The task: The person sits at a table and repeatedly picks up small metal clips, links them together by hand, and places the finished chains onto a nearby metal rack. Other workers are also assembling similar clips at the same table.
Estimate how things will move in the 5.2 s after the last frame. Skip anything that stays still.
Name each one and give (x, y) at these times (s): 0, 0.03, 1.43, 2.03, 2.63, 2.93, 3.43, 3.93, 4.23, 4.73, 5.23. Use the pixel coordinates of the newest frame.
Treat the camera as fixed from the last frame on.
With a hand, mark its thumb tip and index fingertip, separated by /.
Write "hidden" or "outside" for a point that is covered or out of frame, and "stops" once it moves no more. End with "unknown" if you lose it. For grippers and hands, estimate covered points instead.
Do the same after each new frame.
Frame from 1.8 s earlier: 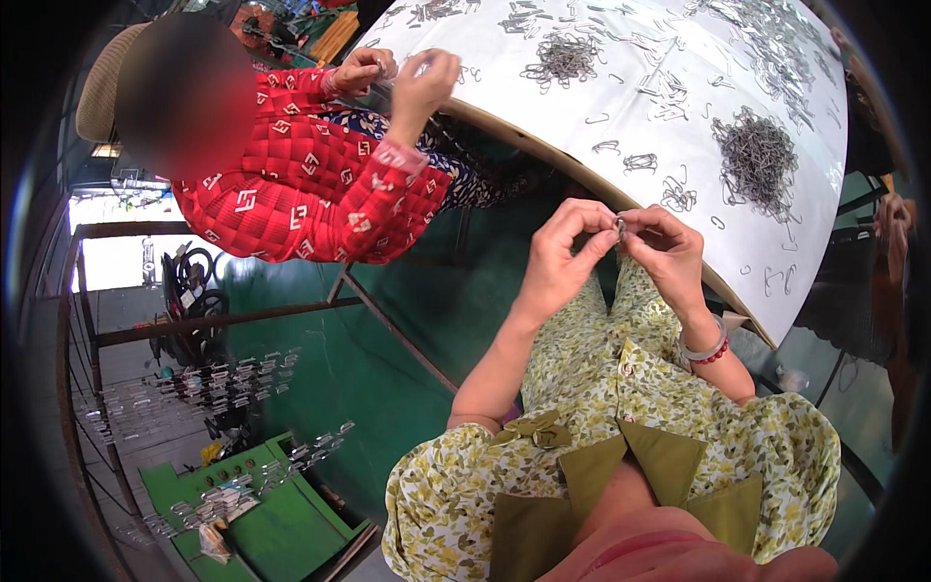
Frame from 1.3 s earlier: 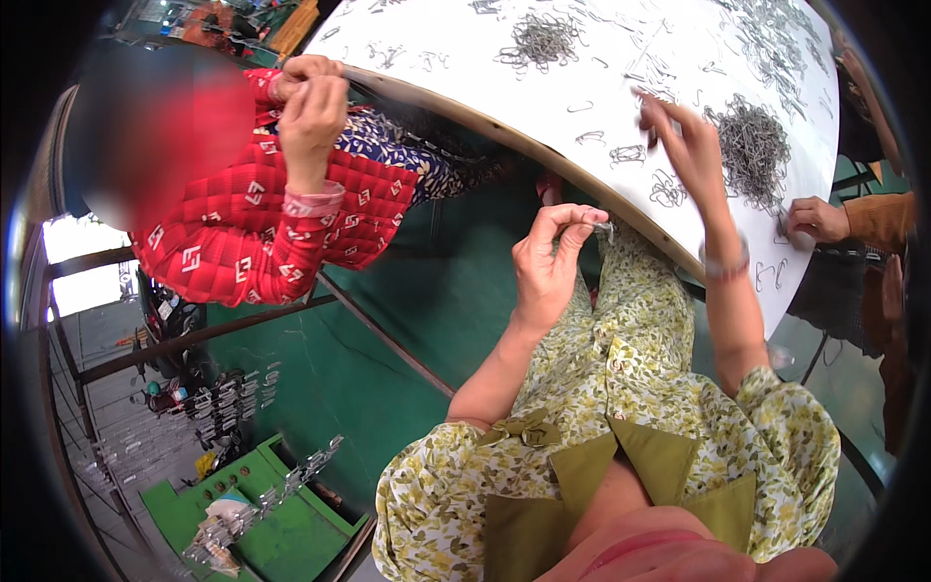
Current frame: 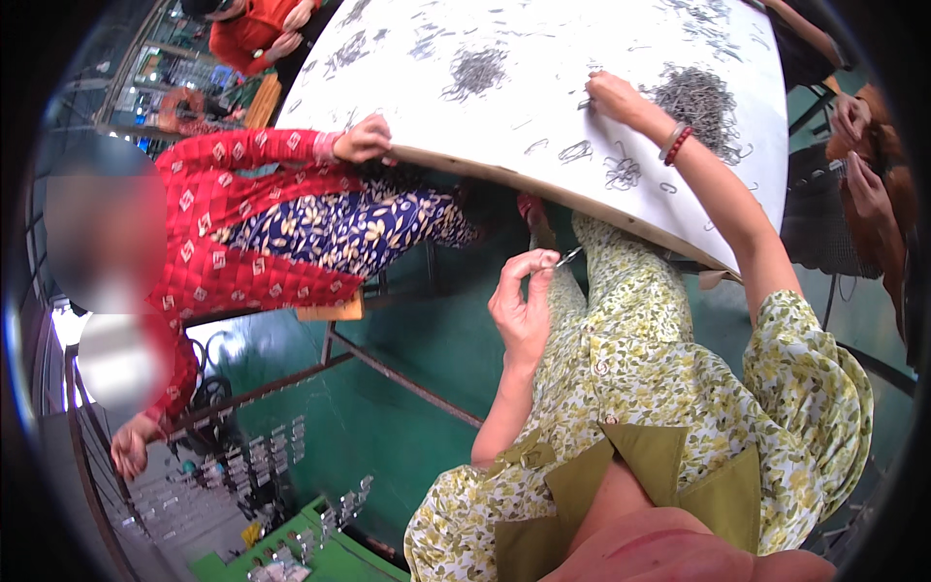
chain of linked metal clips: (567, 258) (566, 255) (559, 243) (543, 241) (537, 217) (540, 217) (543, 211) (534, 219) (546, 248) (522, 251) (504, 258)
flat metal clip: (585, 103) (585, 105) (549, 218) hidden hidden hidden hidden hidden hidden hidden hidden
left hand: (548, 267)/(545, 262) (547, 266)/(545, 261) (547, 245)/(543, 239) (520, 129)/(515, 126) (516, 215)/(513, 210) (531, 223)/(521, 220) (533, 221)/(526, 217) (532, 230)/(523, 227) (537, 253)/(532, 251) (516, 266)/(507, 259) (510, 275)/(494, 262)
right hand: (599, 96)/(600, 98) (598, 96)/(599, 98) (564, 222)/(550, 207) (554, 242)/(547, 231) (554, 217)/(547, 204) (551, 221)/(544, 207) (605, 114)/(597, 101) (614, 107)/(611, 104) (583, 148)/(576, 140) (536, 243)/(520, 217) (517, 250)/(500, 226)

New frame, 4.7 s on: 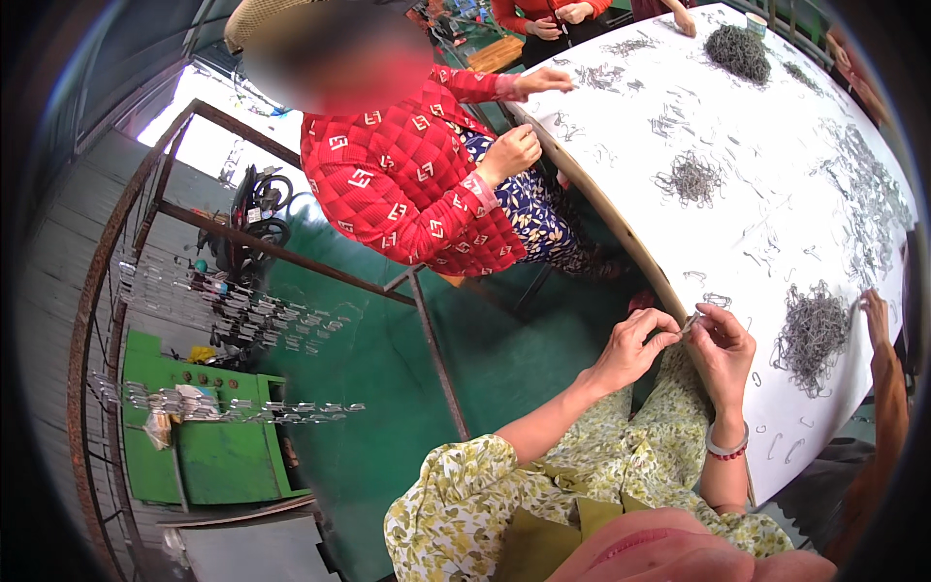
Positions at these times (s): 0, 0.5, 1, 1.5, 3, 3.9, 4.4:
chain of linked metal clips: (685, 330) (675, 327) (684, 342) (670, 358) (688, 354) (696, 360) (682, 334)
flat metal clip: hidden hidden hidden hidden hidden (716, 312) (693, 324)
left hand: (675, 337)/(673, 329) (665, 340)/(661, 324) (709, 207)/(695, 212) (678, 188)/(675, 186) (673, 338)/(677, 332) (682, 342)/(684, 336) (668, 335)/(672, 322)
right hand: (696, 331)/(699, 310) (690, 328)/(693, 306) (684, 349)/(685, 330) (673, 369)/(672, 349) (708, 336)/(714, 309) (721, 319)/(721, 295) (698, 337)/(699, 320)

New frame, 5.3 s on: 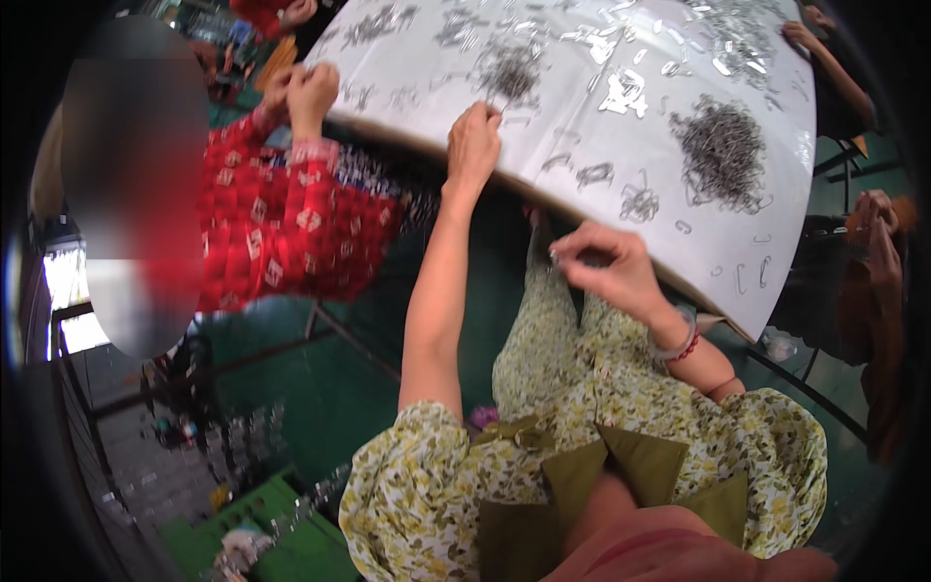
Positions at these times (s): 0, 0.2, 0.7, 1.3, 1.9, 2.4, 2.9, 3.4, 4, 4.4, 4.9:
chain of linked metal clips: (556, 265) (555, 261) (565, 246) (545, 243) (583, 250) (562, 248) (544, 259) (528, 265) (487, 251) (531, 256) (586, 257)
small wire hook: (499, 112) (508, 148) (557, 227) hidden hidden hidden hidden hidden hidden hidden hidden
flat metal clip: hidden hidden hidden (604, 116) (548, 203) (530, 217) hidden hidden hidden hidden hidden
left hand: (495, 119)/(493, 117) (507, 160)/(506, 155) (555, 236)/(552, 229) (539, 242)/(537, 240) (554, 235)/(553, 230) (526, 242)/(518, 227) (755, 269)/(751, 259) (746, 273)/(705, 266) (749, 293)/(738, 279) (570, 99)/(571, 96) (574, 127)/(571, 127)
right hand: (567, 264)/(556, 253) (569, 254)/(556, 243) (575, 246)/(564, 226) (619, 110)/(609, 109) (563, 204)/(543, 190) (543, 227)/(527, 213) (518, 260)/(500, 258) (531, 271)/(513, 267) (501, 255)/(485, 248) (542, 247)/(527, 235) (590, 244)/(583, 235)

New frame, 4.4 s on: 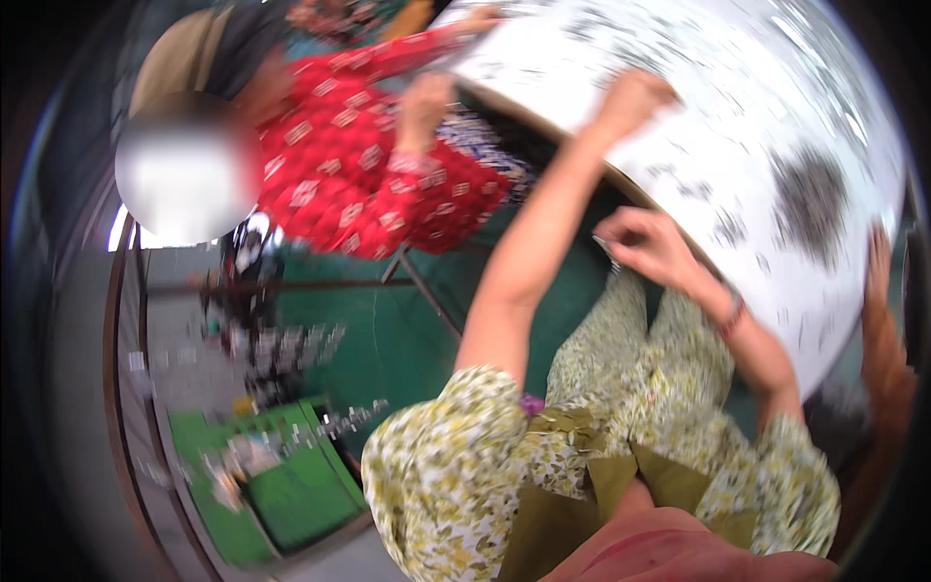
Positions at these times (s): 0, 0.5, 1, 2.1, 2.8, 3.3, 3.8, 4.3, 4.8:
chain of linked metal clips: (608, 255) (662, 271) (680, 246) (651, 236) (696, 236) (692, 233) (650, 233) (652, 224) (659, 210)
flat metal clip: hidden hidden hidden (738, 128) (705, 222) (694, 225) (679, 199) (670, 189) hidden
left hand: (679, 106)/(681, 103) (679, 135)/(676, 134) (673, 237)/(668, 230) (651, 245)/(648, 237) (693, 246)/(690, 234) (684, 248)/(678, 229) (631, 107)/(630, 100) (639, 155)/(635, 149) (656, 189)/(655, 181)
right hand: (621, 249)/(609, 233) (668, 259)/(664, 248) (684, 239)/(683, 226) (741, 130)/(738, 125) (711, 232)/(712, 212) (701, 234)/(703, 217) (687, 197)/(684, 181) (680, 187)/(676, 174) (677, 202)/(671, 177)

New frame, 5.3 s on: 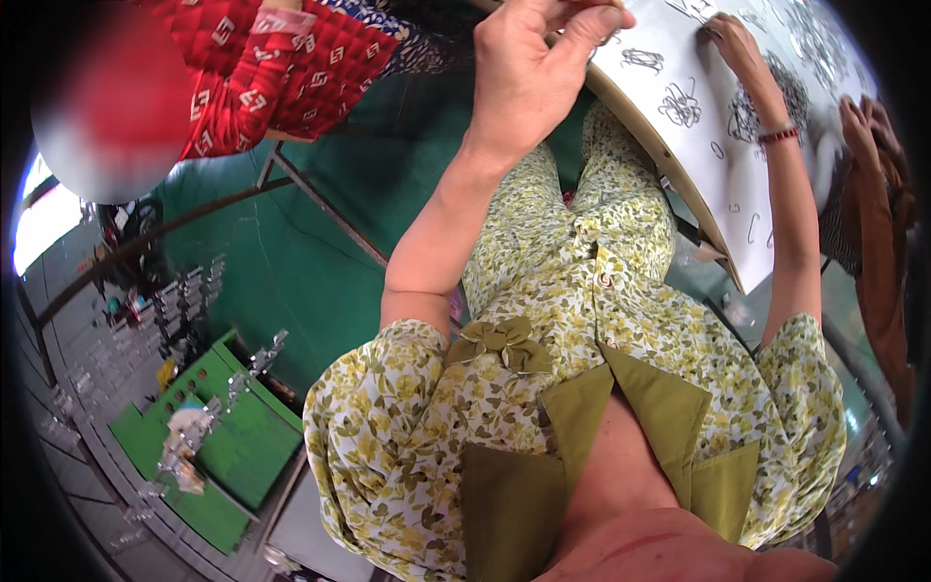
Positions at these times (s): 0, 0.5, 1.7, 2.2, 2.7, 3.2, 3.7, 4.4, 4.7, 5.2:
chain of linked metal clips: (599, 44) hidden (538, 206) (526, 162) (565, 163) (600, 115) (642, 44) (435, 73) (202, 232) (164, 391)
flat metal clip: (703, 29) outside hidden hidden hidden hidden hidden hidden hidden hidden
left hand: (610, 13)/(607, 9) (605, 3)/outside outside (614, 22)/(602, 18) outside outside (627, 56)/(612, 46) unknown
right hand: (710, 36)/(705, 27) outside (632, 179)/(619, 158) (629, 153)/(615, 130) (596, 161)/(585, 133) (620, 106)/(615, 90) (640, 48)/(632, 27) outside (536, 65)/(534, 58) (541, 63)/(540, 57)

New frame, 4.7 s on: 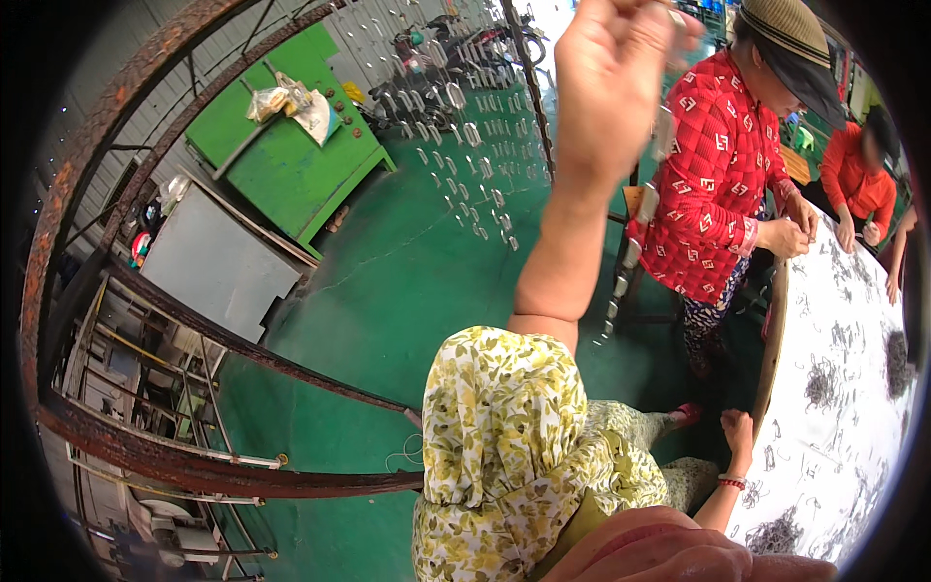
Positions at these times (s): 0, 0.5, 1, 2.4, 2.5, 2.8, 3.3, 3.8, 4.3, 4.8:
chain of linked metal clips: (642, 226) (470, 137) (401, 118) (389, 165) (389, 165) hidden hidden hidden hidden hidden
left hand: (663, 11)/(668, 10) outside (296, 9)/(301, 12) (304, 22)/(295, 24) (296, 37)/(280, 39) (470, 247)/(464, 228) (784, 371)/(783, 366) (784, 391)/(782, 386) (748, 496)/(754, 499) (794, 404)/(797, 407)
right hand: (725, 412)/(727, 409) (724, 414)/(726, 412) (726, 417)/(728, 414) (721, 433)/(727, 434) (711, 430)/(713, 435) (664, 451)/(666, 445) (699, 514)/(707, 504) (700, 483)/(712, 477) (723, 508)/(732, 504) (733, 529)/(743, 524)

